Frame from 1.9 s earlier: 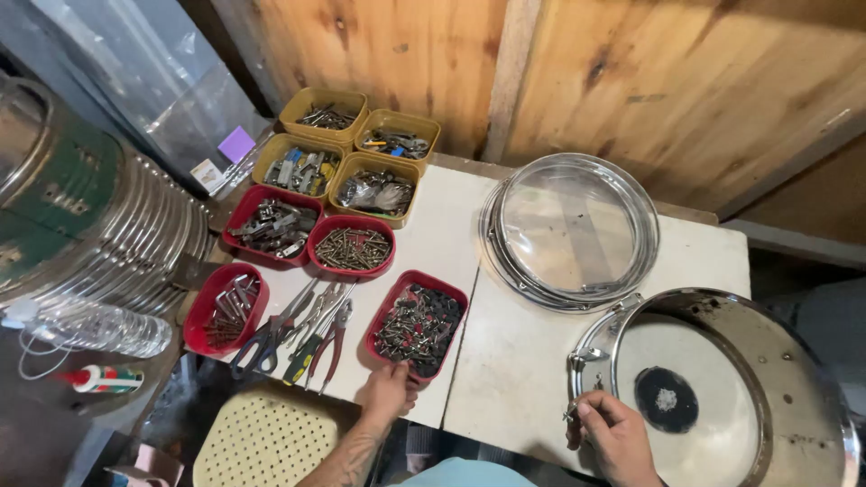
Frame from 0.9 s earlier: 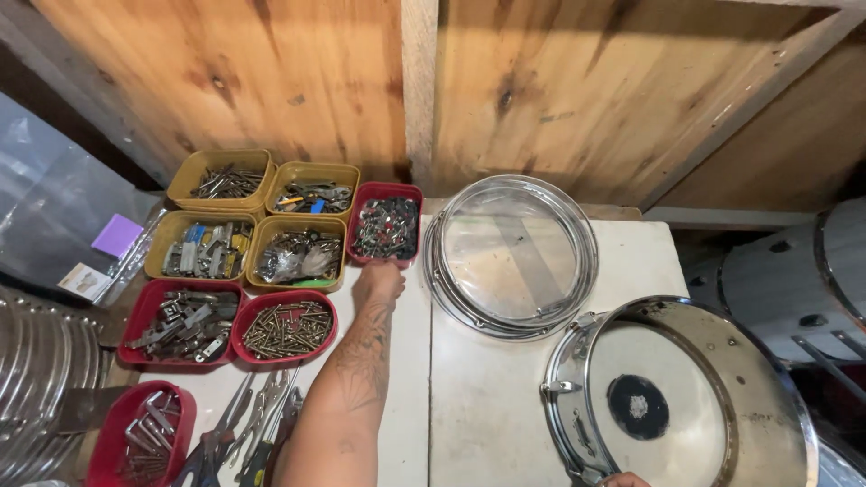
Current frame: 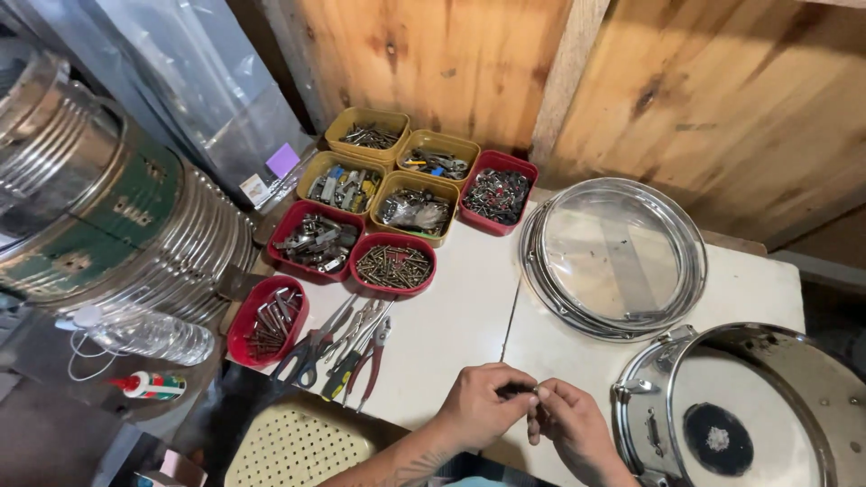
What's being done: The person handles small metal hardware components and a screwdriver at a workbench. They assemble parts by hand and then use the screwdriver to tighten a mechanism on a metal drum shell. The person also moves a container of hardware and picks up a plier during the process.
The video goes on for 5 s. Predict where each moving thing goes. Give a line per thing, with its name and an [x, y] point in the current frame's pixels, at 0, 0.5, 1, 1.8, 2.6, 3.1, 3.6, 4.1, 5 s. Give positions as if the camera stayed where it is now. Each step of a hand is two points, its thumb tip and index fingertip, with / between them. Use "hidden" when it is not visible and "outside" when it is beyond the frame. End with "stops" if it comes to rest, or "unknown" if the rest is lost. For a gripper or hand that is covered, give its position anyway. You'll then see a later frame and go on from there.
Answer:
small metal drum lug: [533, 402] [520, 428] [529, 444] [530, 438] [528, 438] [527, 438] [528, 438] [525, 437] [521, 441]
left hand: [538, 393]/[537, 389] [524, 412]/[523, 409] [527, 429]/[524, 434] [528, 434]/[524, 427] [534, 422]/[525, 431] [525, 411]/[513, 435] [524, 411]/[513, 431] [521, 409]/[508, 433] [525, 407]/[509, 438]
right hand: [540, 389]/[534, 405] [532, 413]/[525, 420] [538, 422]/[527, 435] [535, 421]/[529, 434] [541, 423]/[534, 430] [540, 432]/[537, 436] [537, 428]/[534, 434] [534, 432]/[529, 423] [529, 426]/[526, 422]

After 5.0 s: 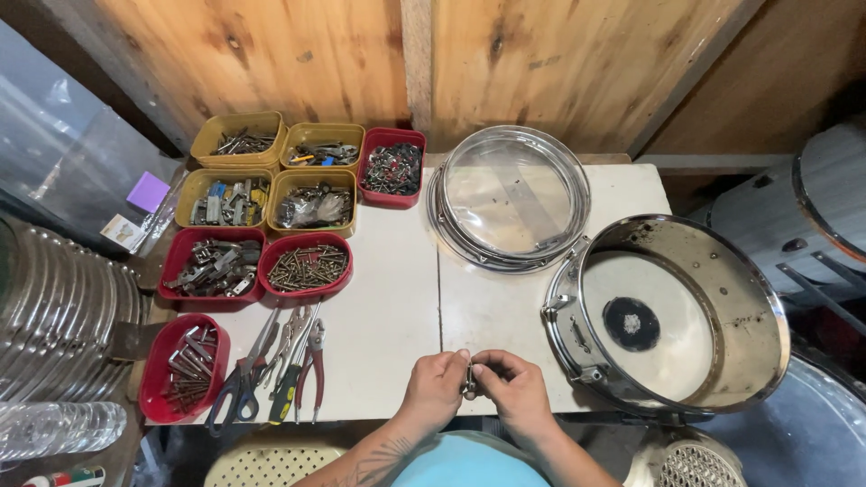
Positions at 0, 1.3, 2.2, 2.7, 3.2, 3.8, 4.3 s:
small metal drum lug: [470, 383] [467, 378] [475, 369] [474, 369] [473, 370] [469, 364] [469, 358]
left hand: [465, 351]/[459, 384] [457, 356]/[458, 365] [470, 378]/[469, 374] [471, 381]/[468, 376] [463, 377]/[467, 373] [463, 374]/[458, 376] [467, 366]/[462, 373]

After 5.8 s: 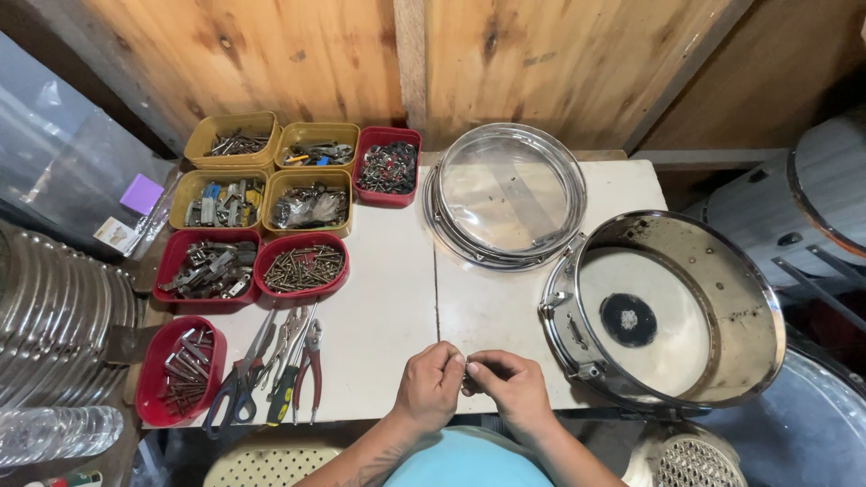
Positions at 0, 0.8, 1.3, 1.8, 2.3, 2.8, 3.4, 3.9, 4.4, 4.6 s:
small metal drum lug: [467, 375] [476, 375] [479, 377] [483, 376] [482, 381] [508, 374] [568, 378] [589, 389] [596, 399] [594, 399]
left hand: [458, 357]/[458, 370] [468, 360]/[467, 379] [470, 374]/[473, 371] [474, 370]/[478, 369] [475, 375]/[482, 365] [501, 366]/[501, 364] [566, 370]/[569, 366] [591, 381]/[591, 380] [597, 395]/[596, 396] [594, 393]/[592, 391]
right hand: [469, 366]/[466, 365] [482, 364]/[477, 361] [484, 367]/[478, 363] [485, 368]/[480, 364] [483, 375]/[475, 369] [511, 363]/[502, 366] [562, 365]/[555, 374] [581, 374]/[570, 385] [579, 384]/[574, 394] [581, 384]/[572, 392]

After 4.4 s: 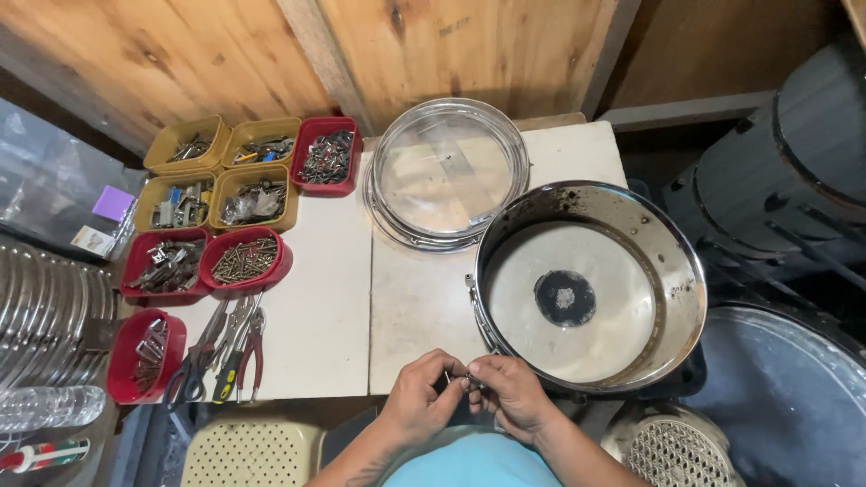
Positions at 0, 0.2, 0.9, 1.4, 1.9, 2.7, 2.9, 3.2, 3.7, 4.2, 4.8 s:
small metal drum lug: [474, 381] [472, 382] [458, 385] [453, 373] [453, 371] [459, 364] [459, 365] [460, 364] [460, 363] [455, 355] [446, 352]
small silver screw: [448, 376] [442, 374] [427, 373] [423, 363] [421, 362] [431, 354] [433, 355] hidden hidden hidden hidden
left hand: [462, 378]/[461, 379] [459, 376]/[459, 374] [442, 374]/[445, 374] [434, 367]/[438, 366] [436, 366]/[437, 364] [446, 353]/[448, 352] [447, 354]/[448, 353] [448, 357]/[449, 355] [448, 357]/[451, 355] [454, 364]/[457, 348] [448, 353]/[447, 346]
right hand: [468, 366]/[465, 376] [470, 366]/[463, 374] [455, 368]/[450, 375] [457, 355]/[446, 361] [456, 354]/[457, 348] [465, 355]/[471, 343] [464, 357]/[471, 343] [465, 352]/[470, 343] [466, 356]/[472, 341] [467, 353]/[477, 338] [459, 350]/[474, 334]

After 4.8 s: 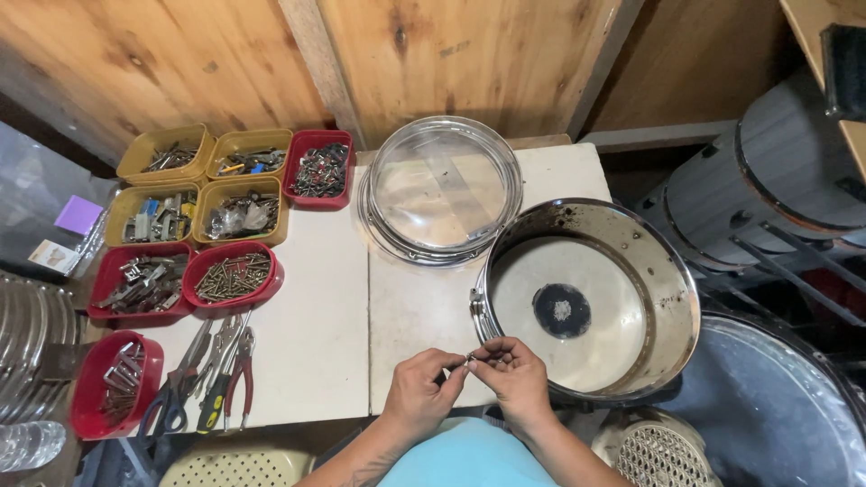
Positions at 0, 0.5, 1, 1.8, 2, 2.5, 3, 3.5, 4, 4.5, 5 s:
small metal drum lug: [460, 367] [440, 363] [332, 391] [247, 472] outside outside outside outside [394, 382] [438, 360] [443, 346]
left hand: [466, 368]/[464, 361] [445, 367]/[444, 363] [346, 390]/[345, 386] [263, 464]/[259, 459] outside outside outside outside [410, 376]/[407, 375] [446, 364]/[442, 360] [448, 360]/[443, 350]
right hand: [471, 364]/[485, 348] [460, 356]/[468, 344] [363, 364]/[368, 350] [281, 432]/[284, 432] [258, 466]/[260, 468] outside outside [320, 428]/[328, 435] [462, 352]/[460, 357] [536, 360]/[531, 367] [546, 377]/[542, 383]

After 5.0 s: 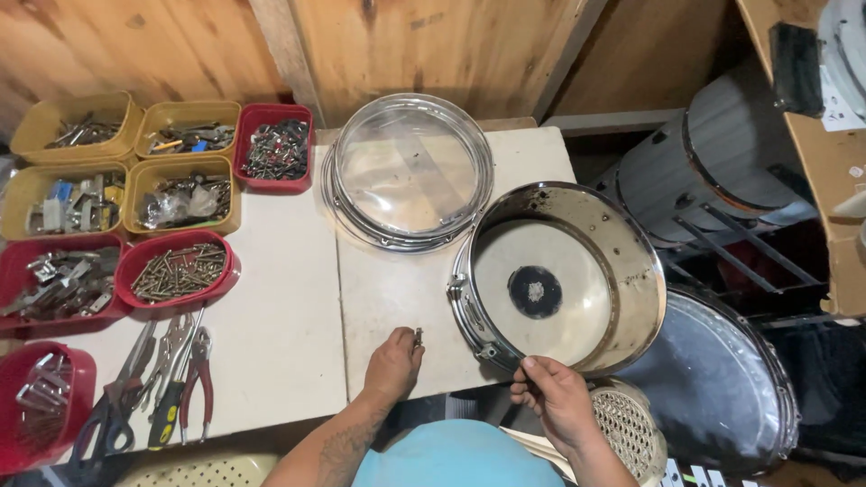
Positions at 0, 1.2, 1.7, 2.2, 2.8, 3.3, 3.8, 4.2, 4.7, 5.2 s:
left hand: [422, 350]/[416, 339] [448, 364]/[440, 354] [433, 367]/[432, 352] [408, 368]/[416, 344] [401, 361]/[407, 342] [366, 353]/[370, 341] [389, 336]/[393, 336] [364, 306]/[368, 305] [202, 290]/[215, 280] [193, 290]/[211, 280]
right hand: [525, 361]/[521, 367] [450, 325]/[423, 346] [433, 336]/[417, 351] [414, 329]/[397, 355] [413, 326]/[392, 344] [444, 338]/[441, 324] [535, 322]/[529, 312] [527, 318]/[521, 310] stops

